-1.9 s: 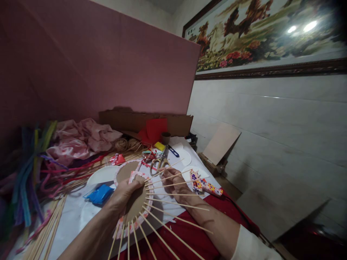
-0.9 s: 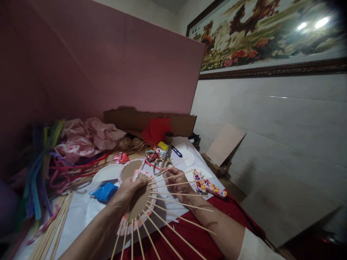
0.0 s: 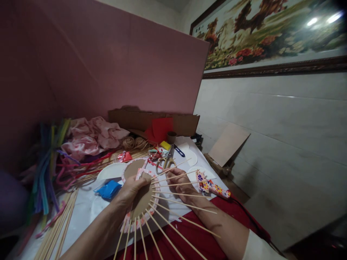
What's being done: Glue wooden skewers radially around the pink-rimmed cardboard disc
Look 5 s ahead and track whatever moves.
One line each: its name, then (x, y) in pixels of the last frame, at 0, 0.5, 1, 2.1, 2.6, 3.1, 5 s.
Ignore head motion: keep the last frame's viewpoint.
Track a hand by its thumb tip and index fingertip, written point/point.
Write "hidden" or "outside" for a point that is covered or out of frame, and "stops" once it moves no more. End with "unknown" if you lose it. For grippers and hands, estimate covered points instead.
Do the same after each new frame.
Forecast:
pink-rimmed cardboard disc with radial skewers: (143, 199) (142, 198) (139, 195) (131, 188) (127, 186) (120, 181) (103, 175)
left hand: (152, 179)/(152, 180) (151, 179)/(151, 180) (147, 175)/(148, 178) (139, 169)/(138, 172) (134, 166)/(134, 169) (124, 165)/(125, 163) (103, 162)/(102, 160)
right hand: (166, 173)/(165, 172) (167, 173)/(165, 172) (165, 177)/(169, 176) (166, 178)/(164, 174) (158, 203)/(154, 207) (162, 186)/(164, 197) (166, 176)/(166, 178)

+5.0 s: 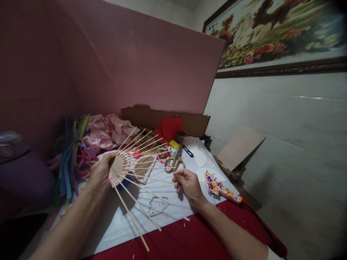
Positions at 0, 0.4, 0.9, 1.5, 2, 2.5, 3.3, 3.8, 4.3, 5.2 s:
pink-rimmed cardboard disc with radial skewers: (118, 167) (119, 167) (120, 168) (120, 168) (121, 168) (122, 168) (133, 176) (138, 179) (139, 179) (150, 193)
floral-patterned hot glue gun: (219, 188) (219, 188) (219, 188) (219, 188) (219, 188) (219, 188) (219, 188) (220, 184) (219, 179) (219, 154)
right hand: (176, 173)/(175, 176) (177, 172)/(177, 174) (179, 170)/(179, 171) (180, 170)/(180, 169) (184, 168)/(182, 168) (181, 171)/(182, 169) (250, 162)/(251, 155) (221, 199)/(217, 181) (223, 188)/(220, 182) (214, 164)/(207, 163)

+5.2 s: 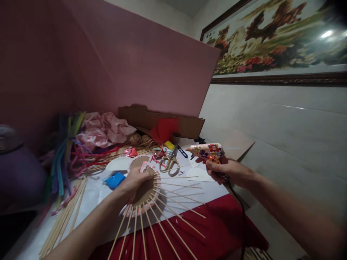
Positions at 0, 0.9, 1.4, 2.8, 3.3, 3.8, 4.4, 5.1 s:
floral-patterned hot glue gun: (210, 153) (171, 164) (174, 162) (168, 166) (167, 165) (168, 165) (168, 166) (170, 162)
left hand: (155, 173)/(156, 171) (156, 170)/(160, 176) (153, 167)/(158, 177) (153, 168)/(159, 178) (155, 166)/(161, 179) unknown
right hand: (206, 162)/(200, 162) (173, 175)/(185, 173) (175, 176)/(173, 174) (172, 183)/(168, 175) (170, 182)/(166, 174) (171, 180)/(166, 173) (172, 181)/(168, 173) (172, 176)/(168, 171)

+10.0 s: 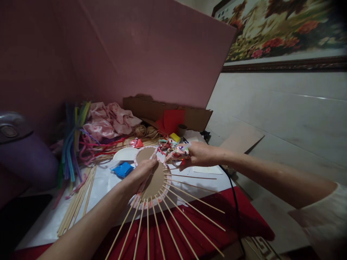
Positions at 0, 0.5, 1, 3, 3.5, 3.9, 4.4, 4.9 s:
pink-rimmed cardboard disc with radial skewers: (155, 181) (155, 180) (149, 176) (115, 149) (115, 149) (124, 155) (129, 163) (144, 174)
floral-patterned hot glue gun: (179, 153) (179, 152) (214, 142) (212, 177) stops
left hand: (160, 156)/(164, 167) (159, 158)/(164, 167) (154, 154)/(158, 160) (105, 134)/(119, 136) (106, 133)/(120, 136) (120, 138)/(129, 143) (132, 145)/(136, 150) (149, 152)/(154, 160)
right hand: (182, 169)/(178, 163) (181, 167)/(175, 161) (208, 149)/(207, 147) unknown

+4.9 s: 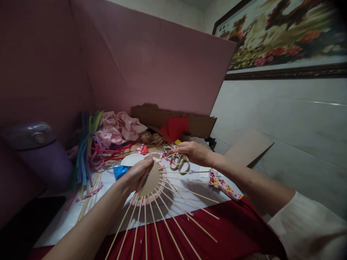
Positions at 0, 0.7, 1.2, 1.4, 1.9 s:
wooden skewer: (171, 155) (169, 158) (169, 158) (169, 159) (168, 161)
left hand: (155, 158)/(160, 166) (155, 159)/(158, 164) (156, 160)/(157, 164) (156, 160)/(159, 165) (158, 168)/(159, 168)
right hand: (179, 153)/(173, 155) (178, 158)/(174, 162) (178, 159)/(174, 162) (178, 159)/(174, 163) (181, 160)/(174, 163)

